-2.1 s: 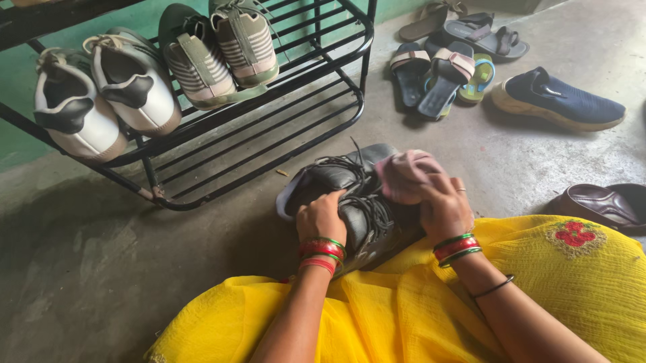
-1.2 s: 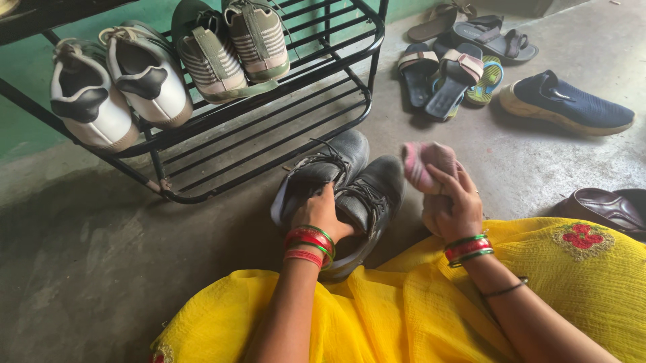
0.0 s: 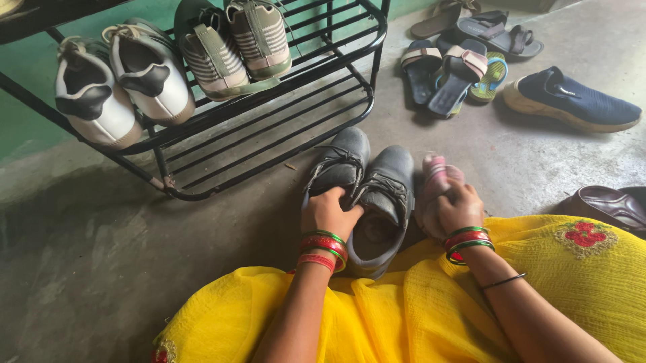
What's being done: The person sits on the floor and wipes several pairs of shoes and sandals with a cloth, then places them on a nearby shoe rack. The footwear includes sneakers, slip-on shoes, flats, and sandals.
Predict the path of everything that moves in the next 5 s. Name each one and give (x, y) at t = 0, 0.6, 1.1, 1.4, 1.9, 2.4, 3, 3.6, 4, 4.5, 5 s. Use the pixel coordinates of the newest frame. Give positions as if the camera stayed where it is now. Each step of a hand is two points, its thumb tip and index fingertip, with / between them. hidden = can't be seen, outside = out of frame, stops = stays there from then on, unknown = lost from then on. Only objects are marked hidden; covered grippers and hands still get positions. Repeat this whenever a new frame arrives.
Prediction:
dark grey lace-up sneaker: (338, 169) (339, 167) (334, 176) (339, 179) (352, 182) (349, 182) (328, 143) (305, 102) (306, 92) (319, 105) (319, 105)
dark grey lace-up sneaker: (382, 207) (382, 207) (378, 207) (396, 200) (407, 188) (399, 186) (387, 138) (342, 84) (346, 81) stops
pink striped cloth: (436, 187) (463, 162) (471, 171) stops
left hand: (362, 207)/(344, 191) (366, 206)/(348, 172) (313, 173)/(298, 182) (326, 184)/(309, 181) (349, 213)/(331, 222) (350, 221)/(342, 219) (328, 183)/(317, 183) (307, 117)/(289, 118) (297, 113)/(300, 113) (321, 126)/(319, 117) (401, 150)/(367, 108)
right hand: (443, 194)/(444, 175) (449, 188)/(475, 153) (387, 234)/(399, 179) (429, 205)/(430, 176) (411, 214)/(435, 201) (408, 216)/(409, 205) (404, 172)/(394, 155) (362, 90)/(363, 65) (370, 82)/(358, 91) (386, 87)/(380, 105) (418, 87)/(406, 98)

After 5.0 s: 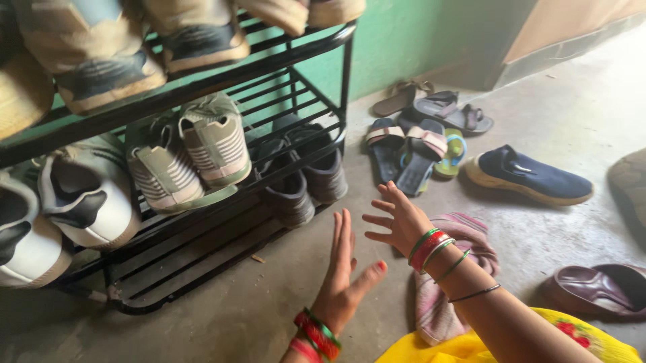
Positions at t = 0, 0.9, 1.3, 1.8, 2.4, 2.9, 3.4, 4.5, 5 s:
navy slip-on shoe: (529, 176) (529, 176) (529, 176) (529, 176) (516, 182) (479, 224) (490, 217) (297, 311) (302, 291)
navy slip-on shoe: (630, 187) (630, 187) (616, 201) (599, 185) (595, 236) (594, 237) (571, 240) (360, 296) (365, 331)
left hand: (380, 268)/(340, 214) (618, 246)/(589, 228) (600, 254)/(572, 230) (518, 238)/(501, 217) (491, 217)/(482, 199) (452, 232)/(449, 227) (482, 234)/(464, 225) (294, 348)/(290, 339) (336, 343)/(330, 310)
right hand: (390, 184)/(379, 187) (614, 203)/(616, 201) (619, 229)/outside (585, 210)/(604, 204) (540, 231)/(540, 228) (541, 229)/(541, 227) (529, 261)/(524, 237) (358, 338)/(327, 295) (351, 289)/(342, 273)

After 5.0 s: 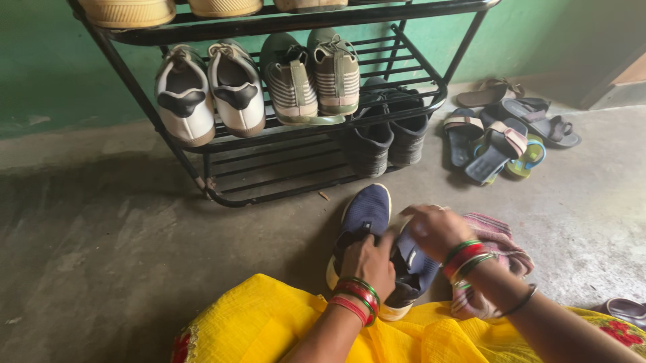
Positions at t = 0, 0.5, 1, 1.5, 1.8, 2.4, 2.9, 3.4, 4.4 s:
pink striped cloth: (493, 257) (483, 262) (484, 274) (484, 273) (525, 251) (504, 251) (479, 263) (485, 224) (457, 213)
navy slip-on shoe: (361, 224) (372, 226) (391, 212) (379, 210) stops
navy slip-on shoe: (410, 270) (420, 256) (429, 257) (425, 255) (422, 255) (432, 259) (420, 245) (419, 248) (420, 242)
left hand: (389, 265)/(389, 240) (405, 291)/(397, 278) (390, 253)/(383, 234) (395, 270)/(391, 257) (391, 272)/(389, 258) (423, 266)/(420, 247) (421, 253)/(408, 247) (404, 231)/(395, 240) (389, 212)/(404, 228)
right hand: (412, 229)/(405, 216) (453, 267)/(480, 248) (474, 270)/(476, 246) (471, 284)/(478, 250) (518, 247)/(546, 239) (504, 230)/(525, 213) (481, 262)/(496, 240) (498, 220)/(520, 213) (456, 232)/(439, 199)

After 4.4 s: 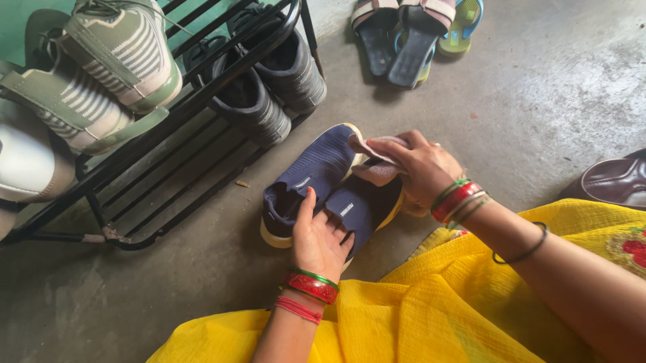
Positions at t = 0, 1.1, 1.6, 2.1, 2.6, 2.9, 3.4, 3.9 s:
pink striped cloth: (384, 163) (399, 172) (382, 171) (368, 184) (360, 205) (396, 177) (372, 206) (416, 135)
navy slip-on shoe: (363, 207) (362, 204) (360, 210) (361, 223) (345, 224) (351, 205) (343, 201) (359, 191)
left hand: (305, 193)/(345, 192) (302, 193)/(343, 191) (305, 194)/(341, 192) (307, 193)/(337, 190) (304, 194)/(334, 191) (296, 192)/(335, 191) (293, 195)/(337, 191) (330, 210)/(324, 195)
right hand: (403, 176)/(367, 144) (417, 168)/(390, 167) (389, 173)/(367, 175) (385, 194)/(345, 187) (373, 211)/(349, 204) (399, 183)/(380, 182) (382, 220)/(355, 224) (427, 137)/(400, 133)

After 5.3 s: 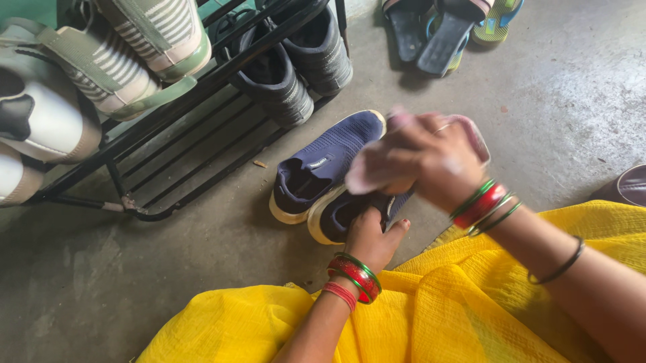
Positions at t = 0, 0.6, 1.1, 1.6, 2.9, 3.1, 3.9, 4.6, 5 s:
pink striped cloth: (389, 159) (394, 155) (396, 151) (395, 147) (410, 120) (390, 139) (393, 159) (419, 140) (418, 143)
navy slip-on shoe: (323, 163) (323, 163) (323, 163) (323, 163) (323, 163) (323, 163) (323, 163) (337, 158) (335, 163)
navy slip-on shoe: (353, 207) (358, 205) (359, 204) (361, 204) (391, 189) (383, 205) (365, 217) (407, 213) (407, 213)
left hand: (407, 223)/(388, 216) (402, 219)/(385, 227) (399, 216)/(384, 224) (401, 207)/(384, 227) (346, 182)/(353, 188) (333, 182)/(340, 186) (320, 182)/(338, 180) (328, 173)/(324, 167) (342, 178)/(312, 173)
right hand: (410, 174)/(383, 155) (420, 168)/(390, 151) (419, 164)/(391, 144) (417, 161)/(392, 146) (431, 140)/(401, 117) (415, 163)/(387, 142) (408, 182)/(386, 180) (428, 158)/(414, 139) (424, 160)/(413, 142)

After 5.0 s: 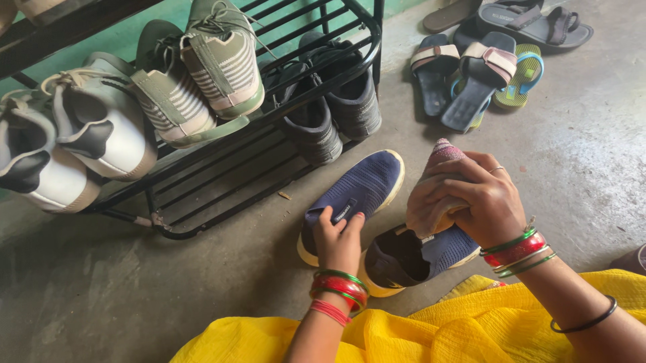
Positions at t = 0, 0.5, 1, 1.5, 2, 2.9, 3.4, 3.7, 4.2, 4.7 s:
pink striped cloth: (436, 192) (432, 192) (431, 195) (431, 195) (448, 176) (407, 185) (418, 182) (382, 207) (426, 183) (435, 191)
navy slip-on shoe: (353, 200) (351, 223) (353, 221) (366, 213) (381, 199) (351, 204) (356, 209) (344, 207) (356, 211) (363, 213)
left hand: (359, 215)/(330, 206) (330, 212)/(322, 214) (338, 210)/(342, 221) (329, 201)/(356, 207) (334, 191)/(367, 196) (387, 234)/(384, 229) (392, 238)/(391, 229) (394, 235)/(392, 219) (389, 235)/(386, 231) (357, 218)/(366, 214)
right hand: (441, 208)/(431, 191) (444, 206)/(430, 191) (442, 208)/(428, 195) (440, 212)/(428, 195) (446, 190)/(447, 176) (423, 210)/(416, 167) (433, 200)/(425, 165) (406, 220)/(381, 193) (438, 198)/(431, 168) (456, 199)/(443, 173)

